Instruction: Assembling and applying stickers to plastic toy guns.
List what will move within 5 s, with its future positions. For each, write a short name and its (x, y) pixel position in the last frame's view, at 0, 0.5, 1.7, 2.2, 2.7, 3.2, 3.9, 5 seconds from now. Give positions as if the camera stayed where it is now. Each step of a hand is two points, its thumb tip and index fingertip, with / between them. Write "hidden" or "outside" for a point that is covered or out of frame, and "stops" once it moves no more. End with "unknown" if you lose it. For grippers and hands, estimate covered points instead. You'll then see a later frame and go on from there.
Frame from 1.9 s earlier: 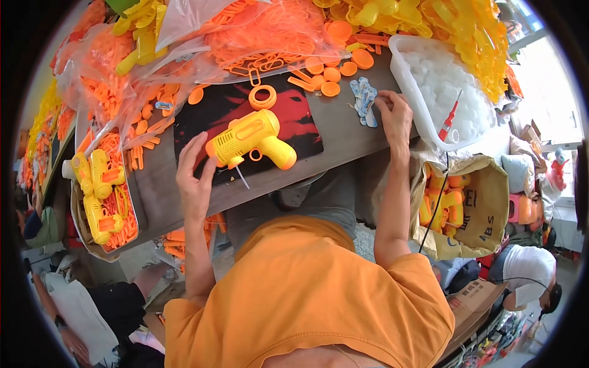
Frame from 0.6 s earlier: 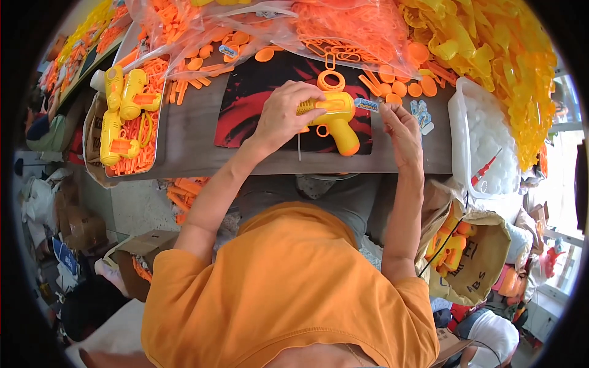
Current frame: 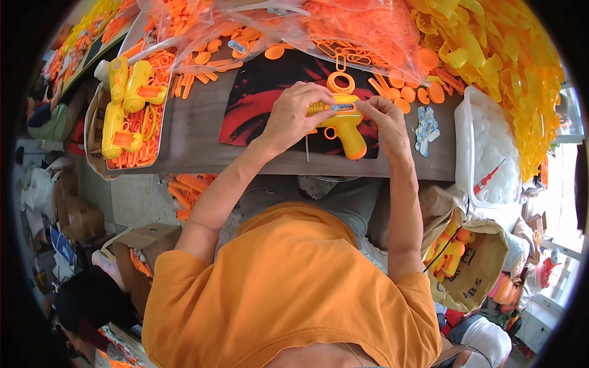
yellow toy gun: (341, 118) (340, 117) (347, 116) (500, 256) hidden hidden hidden hidden
yellow toy gun: (118, 78) (118, 78) (118, 78) (118, 78) (118, 78) (115, 78) (94, 79) (348, 96)
orange nozzle ring: (341, 83) (341, 83) (341, 83) (341, 83) (341, 83) (341, 83) (349, 101) (378, 88)
blue sticker: (341, 108) (342, 107) (344, 107) (502, 254) hidden hidden hidden hidden
left hand: (332, 114)/(331, 102) (332, 115)/(328, 103) (328, 119)/(332, 112) (263, 104)/(270, 94) (318, 134)/(326, 127) (109, 79)/(104, 80) (85, 67)/(87, 70) (356, 122)/(358, 75)
right hand: (358, 101)/(361, 107) (355, 105)/(362, 108) (340, 114)/(343, 96) (496, 258)/(516, 245) (444, 162)/(448, 147) (318, 126)/(320, 126) (340, 108)/(354, 98) (384, 87)/(375, 72)

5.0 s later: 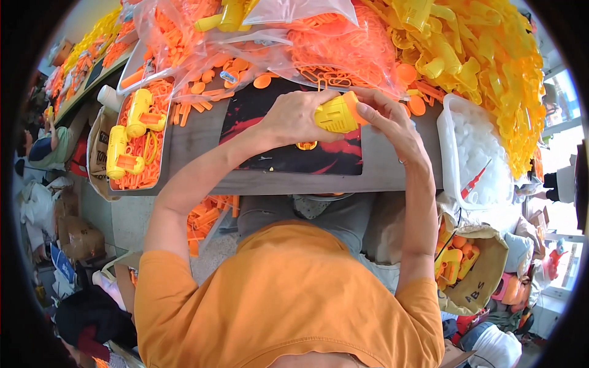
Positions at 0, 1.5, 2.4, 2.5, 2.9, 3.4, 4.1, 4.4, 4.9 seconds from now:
yellow toy gun: (329, 118) (322, 112) (319, 158) (319, 157) (256, 145) (295, 102) (305, 103) (287, 96) (293, 123)
orange nozzle ring: (355, 108) (347, 103) (339, 163) (338, 162) (242, 103) (273, 72) (283, 74) (262, 69) hidden
orange plastic strip: hidden hidden hidden hidden hidden (326, 117) (312, 120) (293, 114) hidden
left hand: (338, 141)/(338, 98) (330, 131)/(329, 90) (325, 176)/(341, 145) (322, 173)/(342, 139) (233, 130)/(255, 107) (258, 87)/(290, 81) (317, 112)/(290, 80) (292, 100)/(274, 75) (297, 144)/(281, 105)
right hand: (359, 106)/(353, 93) (346, 102)/(342, 81) (329, 126)/(313, 128) (327, 120)/(311, 125) (359, 104)/(360, 98) (343, 114)/(343, 117) (333, 131)/(342, 109) (298, 128)/(314, 95) (405, 109)/(406, 101)

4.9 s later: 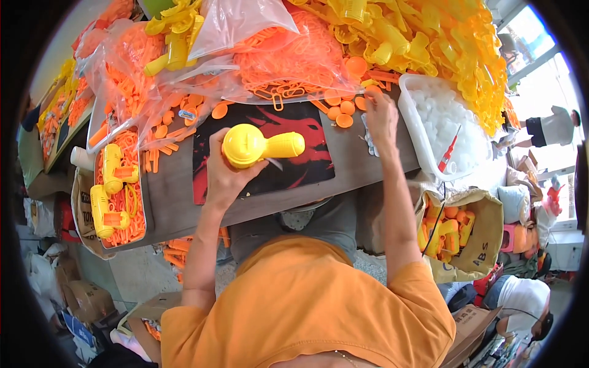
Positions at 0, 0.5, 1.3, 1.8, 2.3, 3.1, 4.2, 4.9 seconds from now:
yellow toy gun: (255, 146) (254, 154) (273, 150) (296, 169) (300, 171) (271, 155) (291, 187) (228, 191)
orange nozzle ring: hidden hidden hidden (312, 163) hidden hidden hidden (202, 166)
orange oval cap: hidden hidden hidden hidden hidden (318, 139) hidden (279, 190)
left hand: (264, 165)/(239, 132) (267, 171)/(241, 141) (290, 166)/(270, 130) (305, 182)/(302, 142) (308, 186)/(308, 150) (278, 169)/(254, 127) (287, 197)/(288, 167) (208, 177)/(219, 169)
right hand: (361, 101)/(360, 94) (379, 94)/(384, 94) (296, 154)/(282, 139) (300, 126)/(291, 134) (295, 136)/(292, 140) (316, 126)/(300, 131) (300, 137)/(298, 164) (264, 46)/(260, 42)

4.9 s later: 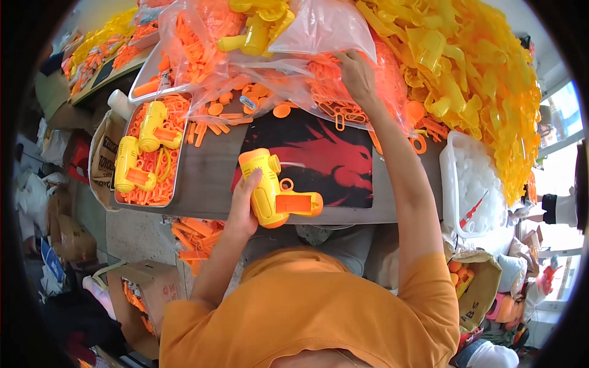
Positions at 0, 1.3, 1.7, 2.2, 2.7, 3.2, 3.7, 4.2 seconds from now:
yellow toy gun: (271, 190) (326, 166) (327, 168) (309, 166) (300, 176) (319, 178) (328, 173) (328, 173)
orange nozzle ring: (253, 157) (324, 134) (321, 141) (316, 142) (332, 167) (345, 168) (357, 170) (357, 169)
orange oval cap: (320, 204) (358, 201) (345, 215) (306, 220) (280, 217) (310, 212) (303, 214) (303, 213)
left hand: (257, 170)/(267, 165) (333, 159)/(317, 128) (342, 168)/(319, 129) (331, 167)/(314, 123) (287, 189)/(288, 154) (317, 179)/(319, 154) (310, 169)/(313, 155) (311, 168)/(314, 154)
right hand: (341, 63)/(339, 58) (341, 163)/(345, 142) (338, 166)/(335, 145) (341, 152)/(337, 140) (351, 128)/(350, 121) (326, 165)/(331, 160) (392, 161)/(392, 154) (415, 175)/(420, 164)

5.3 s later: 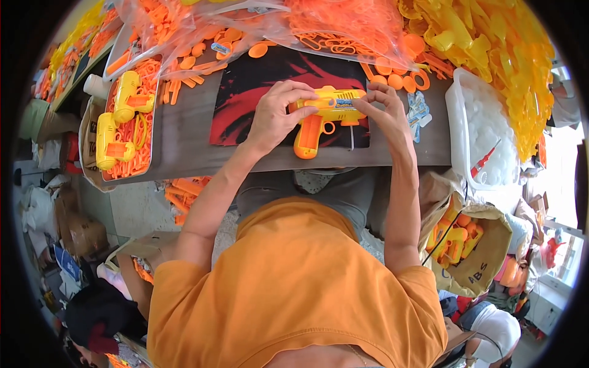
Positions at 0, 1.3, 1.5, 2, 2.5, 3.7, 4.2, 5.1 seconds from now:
yellow toy gun: (324, 111) (318, 111) (319, 111) (320, 111) (321, 111) (313, 107) stops
orange oval cap: (305, 155) (305, 156) (304, 157) (305, 157) (307, 157) (341, 145) stops
blue sticker: (345, 103) (320, 103) (320, 103) (320, 104) (322, 104) hidden hidden hidden
left hand: (315, 111)/(315, 97) (309, 117)/(317, 104) (309, 118)/(316, 107) (307, 119)/(316, 105) (306, 121)/(316, 104) (303, 91)/(310, 78) (302, 90)/(307, 85) (305, 102)/(304, 88)
right hand: (356, 102)/(363, 104) (348, 112)/(335, 96) (345, 93)/(342, 79) (335, 101)/(334, 98) (333, 103)/(337, 92) (333, 68)/(333, 65) (318, 96)/(318, 91) (422, 108)/(424, 107)

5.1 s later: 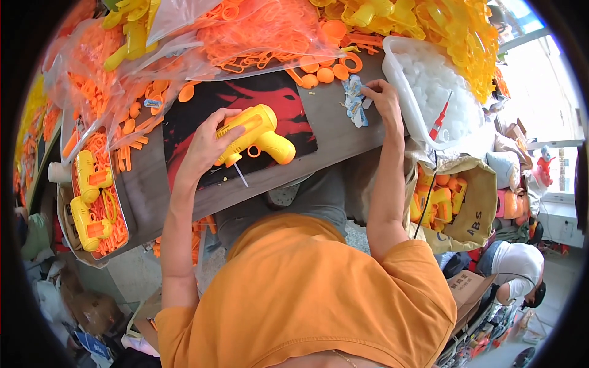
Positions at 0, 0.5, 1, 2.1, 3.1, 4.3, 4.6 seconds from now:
yellow toy gun: (252, 131) (256, 128) (261, 125) (267, 126) (265, 128) (265, 125) (268, 124)
blue sticker: hidden hidden (358, 86) (271, 114) (267, 115) (263, 118) (263, 118)
right hand: (363, 89)/(366, 87) (364, 87)/(368, 83) (363, 87)/(368, 86) (284, 106)/(288, 100) (288, 125)/(263, 120) (271, 109)/(269, 104) (271, 115)/(269, 103)

